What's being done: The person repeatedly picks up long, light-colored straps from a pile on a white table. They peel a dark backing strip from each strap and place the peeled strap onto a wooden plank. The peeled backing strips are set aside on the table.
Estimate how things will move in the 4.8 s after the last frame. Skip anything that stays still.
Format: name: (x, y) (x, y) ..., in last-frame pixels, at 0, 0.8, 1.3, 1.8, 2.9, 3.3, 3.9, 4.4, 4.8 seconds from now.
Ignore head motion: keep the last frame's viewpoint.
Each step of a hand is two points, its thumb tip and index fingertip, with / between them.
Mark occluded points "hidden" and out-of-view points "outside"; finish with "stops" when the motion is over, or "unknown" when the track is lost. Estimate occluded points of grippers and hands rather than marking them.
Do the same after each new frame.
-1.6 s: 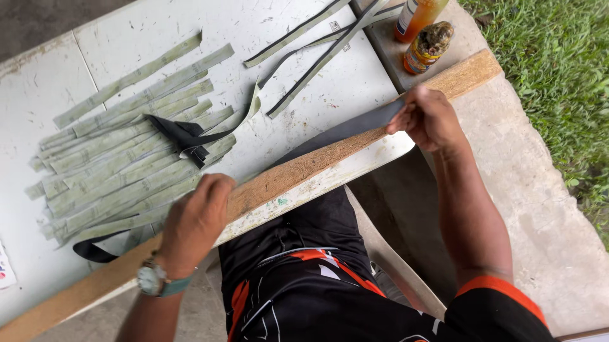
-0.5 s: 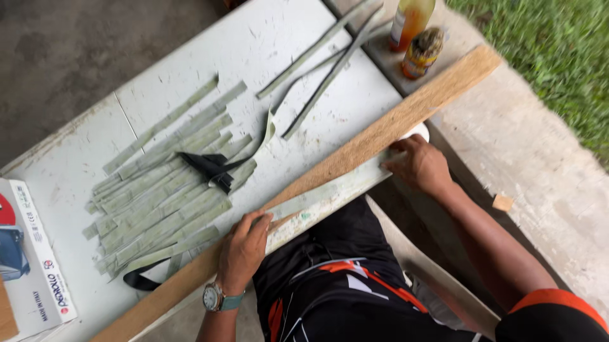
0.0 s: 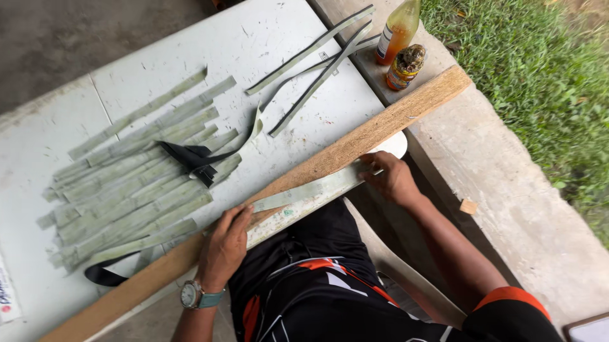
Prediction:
pale green strap with black backing: (306, 190) (289, 190) (283, 189) (279, 193) (268, 195) (263, 202) (261, 206) stops
left hand: (243, 225)/(250, 206) (213, 227)/(212, 221) (205, 228)/(199, 223) (347, 152)/(348, 140) (343, 158)/(340, 156) (340, 166)/(335, 165) (327, 175)/(327, 167) (319, 180)/(319, 174) (313, 185)/(313, 178)
right hand: (363, 174)/(367, 164) (374, 162)/(376, 157) (362, 148)/(357, 137) (365, 144)/(358, 135) (375, 166)/(358, 138) (374, 174)/(351, 147) (363, 180)/(341, 154) (355, 185)/(334, 160) (348, 190)/(326, 165)

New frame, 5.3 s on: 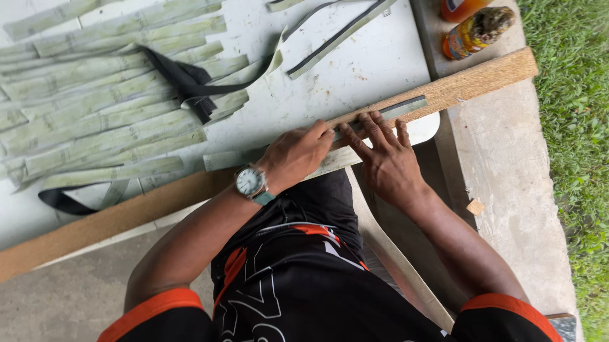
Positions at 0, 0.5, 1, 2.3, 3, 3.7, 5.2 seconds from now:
pale green strap with black backing: (335, 133) (323, 138) (314, 145) (365, 107) (386, 118) (412, 103) (409, 106)
left hand: (325, 143)/(328, 132) (310, 149)/(314, 137) (295, 157)/(300, 144) (336, 128)/(350, 111) (357, 128)/(363, 118) (362, 121)/(372, 114) (329, 144)/(331, 137)
right hand: (365, 155)/(347, 122) (351, 159)/(330, 129) (339, 166)/(320, 135) (482, 67)/(474, 37) (404, 140)/(391, 101) (408, 142)/(394, 108) (369, 155)/(353, 124)

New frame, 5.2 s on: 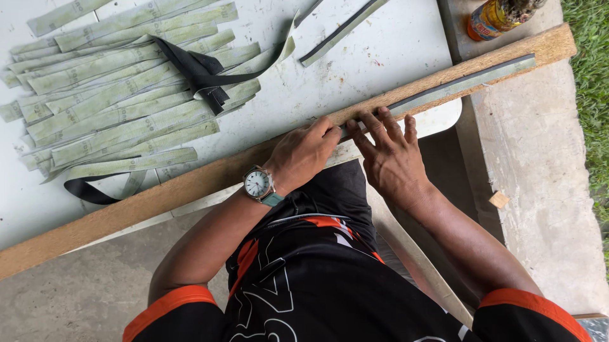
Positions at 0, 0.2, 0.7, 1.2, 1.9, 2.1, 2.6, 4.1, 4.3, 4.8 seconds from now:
pale green strap with black backing: (409, 104) (414, 102) (421, 109) (422, 102) (415, 96) (410, 97) (408, 99) outside outside outside
left hand: (328, 143)/(330, 135) (322, 145)/(328, 136) (312, 154)/(318, 143) (298, 155)/(298, 146) (296, 166)/(302, 138) (294, 166)/(299, 138) (295, 166)/(298, 141) (285, 33)/(294, 24) (225, 25)/(220, 24) (140, 89)/(127, 96)
right hand: (368, 154)/(352, 123) (363, 155)/(346, 125) (354, 165)/(333, 133) (341, 163)/(320, 135) (406, 125)/(386, 100) (438, 113)/(418, 87) (511, 113)/(498, 64) outside outside (248, 82)/(229, 46)

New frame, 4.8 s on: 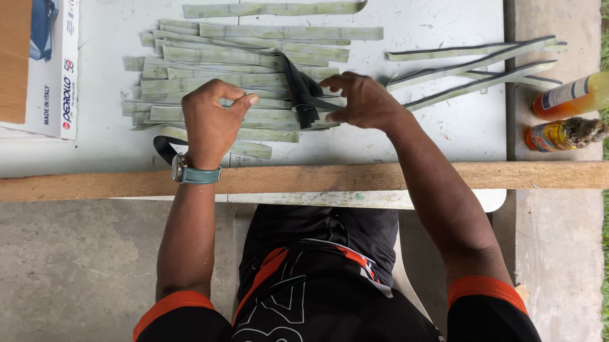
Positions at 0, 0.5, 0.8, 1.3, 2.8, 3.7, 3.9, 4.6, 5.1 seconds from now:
pale green strap with black backing: (276, 9) (276, 9) (279, 3) (399, 68) (370, 190) (369, 190) (367, 191) (360, 191) (356, 196)
left hand: (254, 95)/(240, 97) (257, 104)/(247, 87) (253, 102)/(243, 87) (468, 16)/(449, 18) (463, 188)/(475, 181) (458, 191)/(452, 191) (456, 190)/(451, 191) (449, 194)/(443, 191) (440, 196)/(437, 193)
right hand: (329, 118)/(324, 86) (375, 16)/(360, 7) outside outside (485, 186)/(484, 178) (492, 211)/(491, 186) (484, 214)/(491, 184) (476, 216)/(472, 182) (466, 218)/(464, 185)

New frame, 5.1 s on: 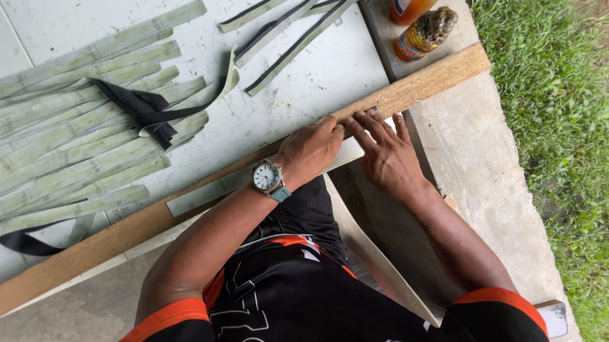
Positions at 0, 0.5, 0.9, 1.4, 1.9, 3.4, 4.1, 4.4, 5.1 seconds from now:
pale green strap with black backing: (252, 175) (259, 171) (252, 174) (278, 161) (295, 154) (337, 128) (334, 129) (329, 137) (330, 136)
left hand: (334, 138)/(332, 136) (326, 146)/(327, 139) (313, 155)/(312, 145) (297, 165)/(296, 154) (289, 162)/(290, 155) (322, 135)/(325, 136) (319, 138)/(314, 142) (313, 147)/(311, 149) (298, 154)/(299, 146)
right hand: (367, 149)/(351, 117) (364, 155)/(347, 122) (352, 160)/(332, 132) (343, 169)/(320, 135) (378, 145)/(345, 118) (366, 147)/(348, 120) (354, 150)/(338, 124) (352, 157)/(334, 128) (339, 164)/(318, 133)

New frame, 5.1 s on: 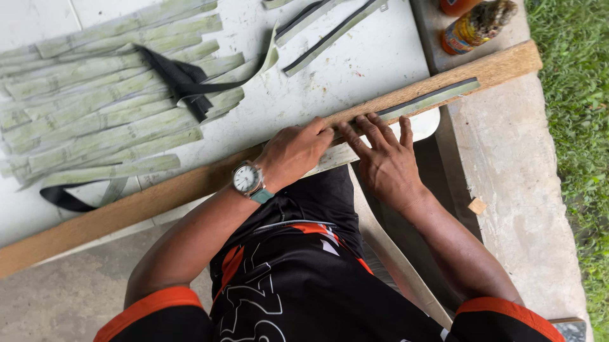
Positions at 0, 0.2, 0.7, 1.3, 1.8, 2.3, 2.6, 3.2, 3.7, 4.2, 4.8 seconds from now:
pale green strap with black backing: (357, 125) (358, 127) (359, 123) (366, 125) (373, 122) (375, 125) (372, 118) (364, 114) (373, 103) (370, 114) (373, 56)
left hand: (322, 141)/(324, 133) (315, 143)/(317, 139) (303, 148)/(306, 142) (283, 160)/(290, 150) (271, 165)/(274, 158) (265, 174)/(269, 164) (268, 175)/(269, 148) (262, 175)/(261, 147) (263, 171)/(260, 145) (277, 154)/(275, 147) (263, 130)/(266, 117)
right hand: (362, 154)/(345, 121) (355, 156)/(339, 125) (348, 161)/(326, 133) (328, 167)/(310, 140) (317, 170)/(292, 146) (306, 171)/(282, 145) (314, 169)/(290, 140) (405, 136)/(385, 99) (471, 122)/(464, 74) (469, 87)/(475, 78) outside

